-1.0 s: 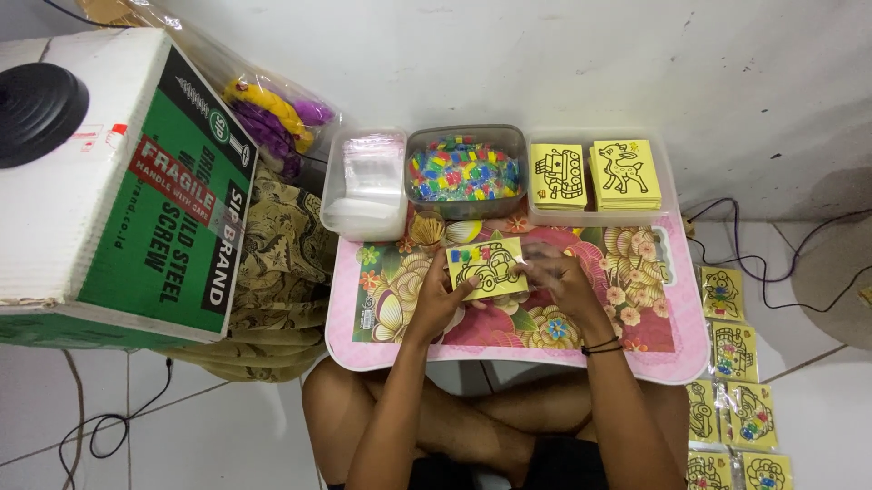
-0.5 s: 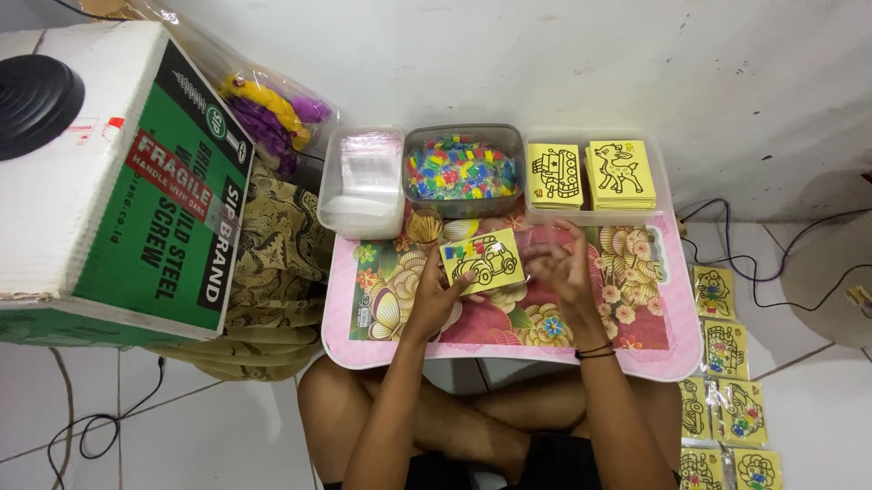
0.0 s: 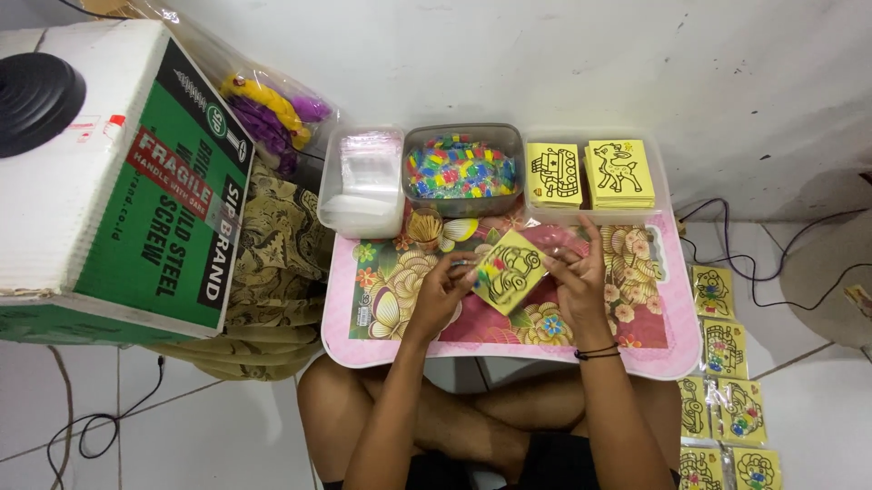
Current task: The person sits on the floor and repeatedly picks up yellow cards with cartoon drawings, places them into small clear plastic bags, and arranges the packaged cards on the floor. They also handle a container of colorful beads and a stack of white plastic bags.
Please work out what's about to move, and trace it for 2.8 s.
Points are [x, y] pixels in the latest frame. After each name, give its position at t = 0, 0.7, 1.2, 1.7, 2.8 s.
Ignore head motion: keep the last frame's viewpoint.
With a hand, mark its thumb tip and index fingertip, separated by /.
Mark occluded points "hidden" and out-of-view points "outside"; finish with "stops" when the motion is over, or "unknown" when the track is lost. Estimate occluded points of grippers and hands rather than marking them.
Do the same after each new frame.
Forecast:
yellow car card in clear bag with beads: [510, 271] [500, 296] [499, 298] [499, 294] [512, 289]
right hand: [543, 259]/[582, 213] [521, 272]/[519, 250] [521, 274]/[517, 262] [521, 272]/[521, 254] [534, 260]/[531, 265]

